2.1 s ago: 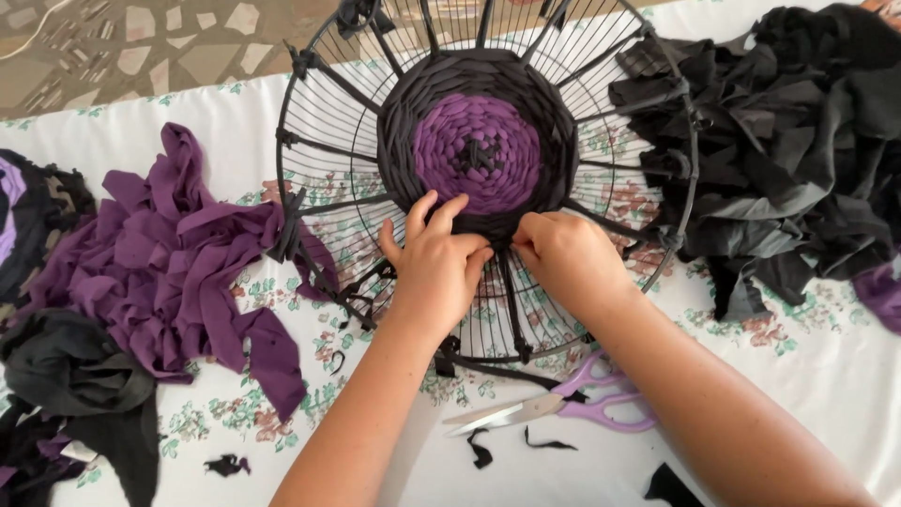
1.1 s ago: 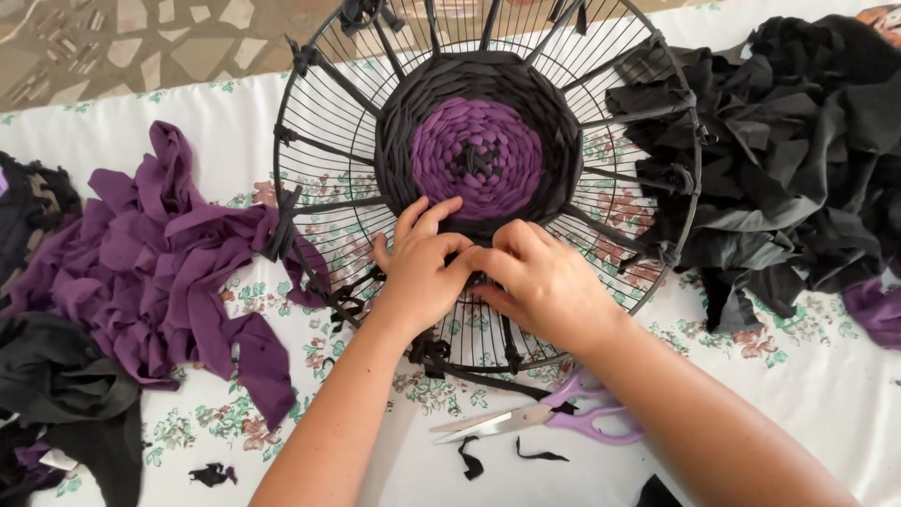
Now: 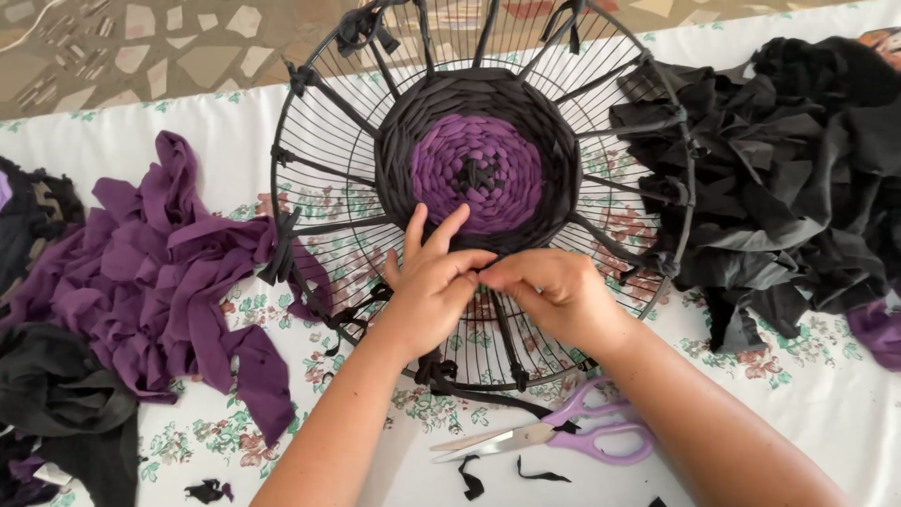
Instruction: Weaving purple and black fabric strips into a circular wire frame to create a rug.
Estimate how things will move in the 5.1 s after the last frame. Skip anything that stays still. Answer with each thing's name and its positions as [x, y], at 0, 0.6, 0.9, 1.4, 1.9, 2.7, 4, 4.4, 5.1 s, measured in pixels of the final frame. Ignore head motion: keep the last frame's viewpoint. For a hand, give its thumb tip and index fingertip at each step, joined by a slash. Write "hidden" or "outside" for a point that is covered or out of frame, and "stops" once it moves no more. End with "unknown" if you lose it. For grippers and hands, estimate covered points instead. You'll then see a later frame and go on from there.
left hand: [475, 279]/[491, 269] [489, 270]/[474, 274] [491, 277]/[475, 274] [486, 304]/[478, 289] [487, 302]/[480, 289] [495, 284]/[485, 275] [488, 283]/[486, 264] [482, 281]/[480, 277] [493, 276]/[484, 273]
right hand: [504, 285]/[492, 279] [502, 274]/[501, 254] [504, 283]/[505, 269] [507, 316]/[485, 295] [506, 306]/[500, 299] [512, 272]/[513, 260] [515, 273]/[522, 264] [529, 256]/[537, 251] [513, 263]/[525, 270]

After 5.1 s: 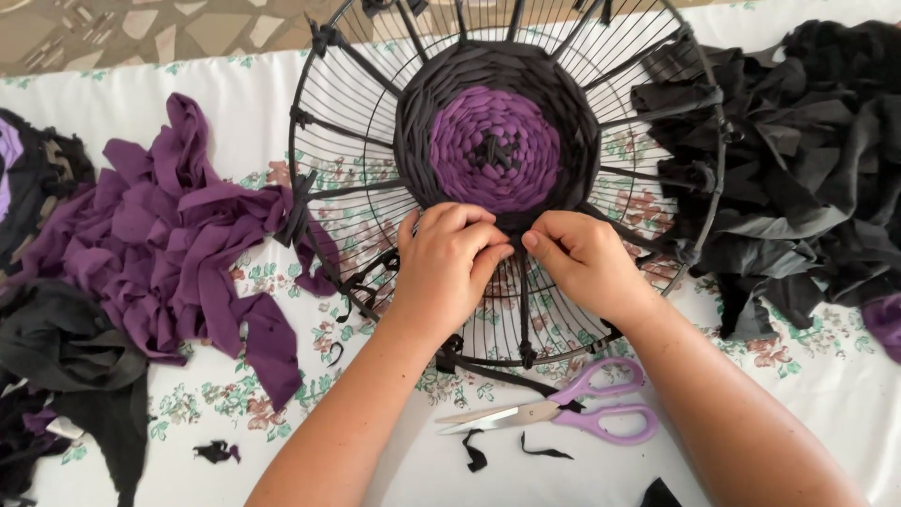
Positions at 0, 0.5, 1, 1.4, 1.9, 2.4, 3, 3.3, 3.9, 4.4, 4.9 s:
black fabric strip: [524, 299] [528, 300] [521, 301] [520, 304] [521, 316] [516, 317] [516, 310] [515, 311] [524, 298] [519, 303] [516, 307]
left hand: [507, 252]/[498, 249] [510, 264]/[503, 269] [507, 258]/[502, 243] [502, 260]/[483, 263] [500, 262]/[520, 252] [501, 255]/[515, 238] [496, 275]/[503, 250] [491, 259]/[500, 240] [478, 235]/[487, 212] [455, 220]/[449, 210] [471, 225]/[415, 166]
right hand: [527, 240]/[539, 248] [530, 227]/[541, 233] [533, 226]/[537, 230] [527, 233]/[544, 244] [510, 278]/[525, 274] [508, 280]/[527, 284] [524, 264]/[524, 252] [519, 261]/[527, 250] [537, 225]/[544, 225] [547, 235]/[530, 217] [516, 259]/[522, 250]

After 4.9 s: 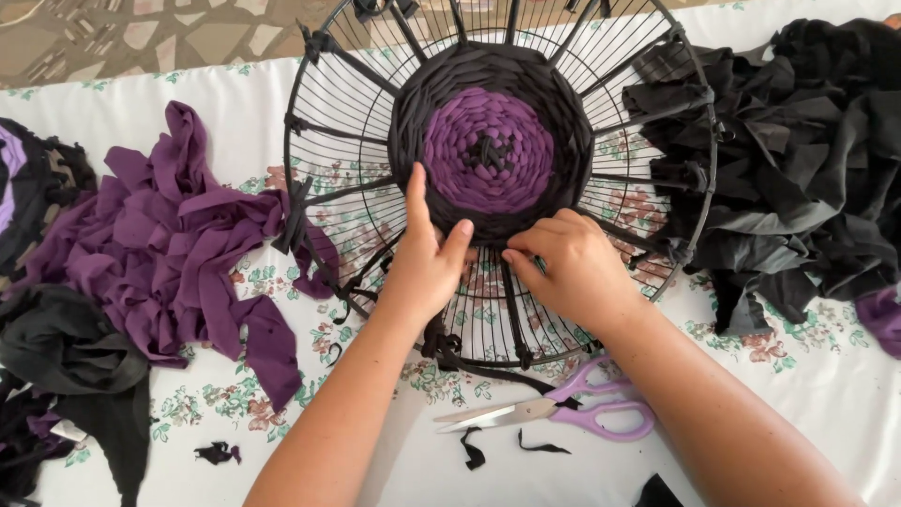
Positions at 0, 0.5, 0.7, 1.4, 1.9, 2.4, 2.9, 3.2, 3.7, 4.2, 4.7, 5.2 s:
round wire frame with purple and black weaving: [491, 151] [483, 149] [487, 149] [483, 147] [487, 154] [485, 153] [492, 168] [492, 170] [488, 167] [488, 173] [485, 168] [483, 160]
black fabric strip: [511, 306] [519, 300] [519, 304] [513, 302] [513, 307] [510, 300] [514, 284] [510, 295] [507, 291] [500, 302] [503, 298] [506, 293]
left hand: [467, 226]/[411, 169] [473, 227]/[422, 158] [479, 229]/[435, 171] [467, 225]/[423, 164] [477, 229]/[419, 159] [471, 236]/[434, 169] [469, 209]/[468, 114] [458, 245]/[426, 124] [454, 250]/[427, 122] [455, 250]/[446, 127] [482, 256]/[488, 230] [485, 245]/[482, 229]
right hand: [510, 259]/[516, 250] [536, 247]/[533, 242] [532, 251]/[530, 248] [521, 246]/[523, 245] [501, 260]/[515, 255] [540, 208]/[539, 193] [545, 214]/[520, 143] [534, 231]/[535, 118] [525, 224]/[533, 110] [496, 210]/[497, 119] [508, 261]/[527, 260] [506, 230]/[514, 235]

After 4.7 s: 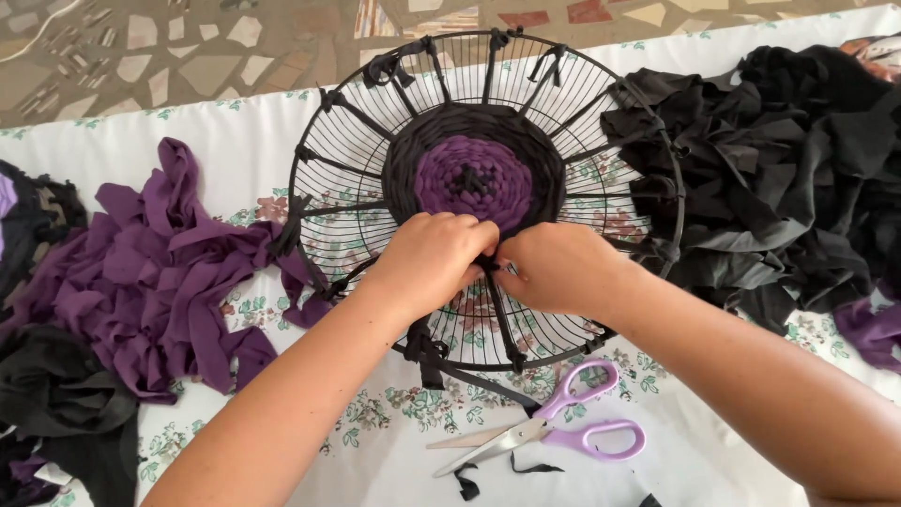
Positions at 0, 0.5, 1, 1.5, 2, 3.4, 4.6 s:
black fabric strip: [500, 315] [503, 311] [507, 316] [505, 314] [501, 311] [523, 329] [530, 345]
left hand: [478, 275]/[483, 250] [480, 264]/[477, 249] [493, 261]/[492, 249] [486, 264]/[492, 250] [485, 267]/[486, 253] [524, 368]/[521, 363] [522, 351]/[507, 340]
right hand: [504, 279]/[522, 278] [501, 249]/[509, 254] [502, 249]/[507, 255] [505, 278]/[516, 272] [526, 367]/[515, 358] [552, 372]/[544, 352] [562, 347]/[545, 328]

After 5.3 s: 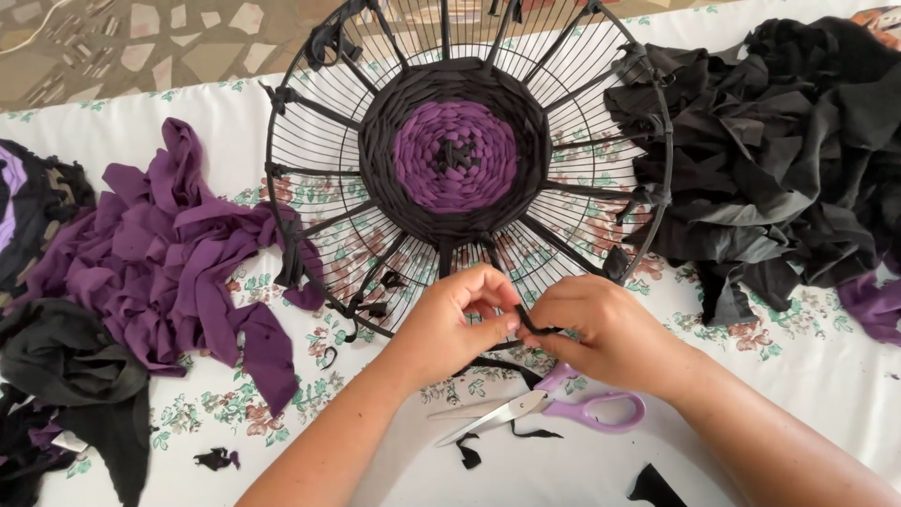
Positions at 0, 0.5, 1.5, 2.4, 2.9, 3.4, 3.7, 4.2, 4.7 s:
lilac-handled scissors: [531, 403] [531, 403] [516, 418] [551, 318] [538, 333] [559, 300] [544, 313] [551, 299] [549, 298]
black fabric strip: [527, 321] [546, 321] [445, 278] [430, 281] [450, 308] [469, 257] [467, 262] [473, 252] [468, 250]
left hand: [516, 326]/[511, 307] [523, 339]/[516, 332] [411, 256]/[445, 229] [438, 257]/[484, 251] [439, 268]/[501, 257] [463, 274]/[482, 255] [471, 276]/[485, 249] [468, 280]/[468, 251] [463, 274]/[461, 267]
right hand: [536, 349]/[535, 336] [589, 334]/[588, 332] [576, 408]/[575, 389] [612, 370]/[601, 312] [606, 389]/[593, 351] [606, 366]/[582, 331] [606, 382]/[559, 349] [631, 381]/[583, 359] [602, 370]/[572, 351]

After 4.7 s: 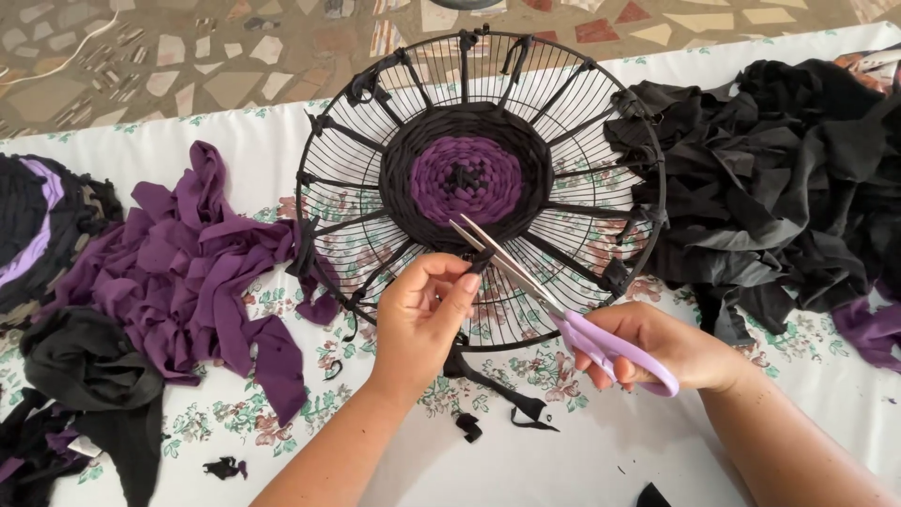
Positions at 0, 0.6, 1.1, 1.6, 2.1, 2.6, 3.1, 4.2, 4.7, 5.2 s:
lilac-handled scissors: [555, 310] [544, 325] [547, 331] [543, 326] [548, 328] [578, 388] [546, 332] stops
black fabric strip: [480, 262] [479, 272] [482, 285] [488, 292] [487, 287] [475, 273] [477, 276] [478, 280] [520, 278] [486, 243]
left hand: [474, 285]/[473, 278] [475, 291]/[463, 296] [484, 301]/[474, 301] [492, 305]/[480, 308] [495, 305]/[485, 305] [417, 267]/[441, 267] [480, 292]/[466, 275] [479, 286]/[471, 291] [473, 271]/[464, 273] [456, 262]/[467, 218]
right hand: [605, 377]/[577, 362] [584, 384]/[569, 374] [583, 392]/[570, 377] [580, 411]/[571, 371] [573, 402]/[588, 364] [627, 395]/[595, 352] [591, 367]/[593, 363] [485, 285]/[484, 291] [528, 227]/[518, 222] [496, 237]/[485, 233]

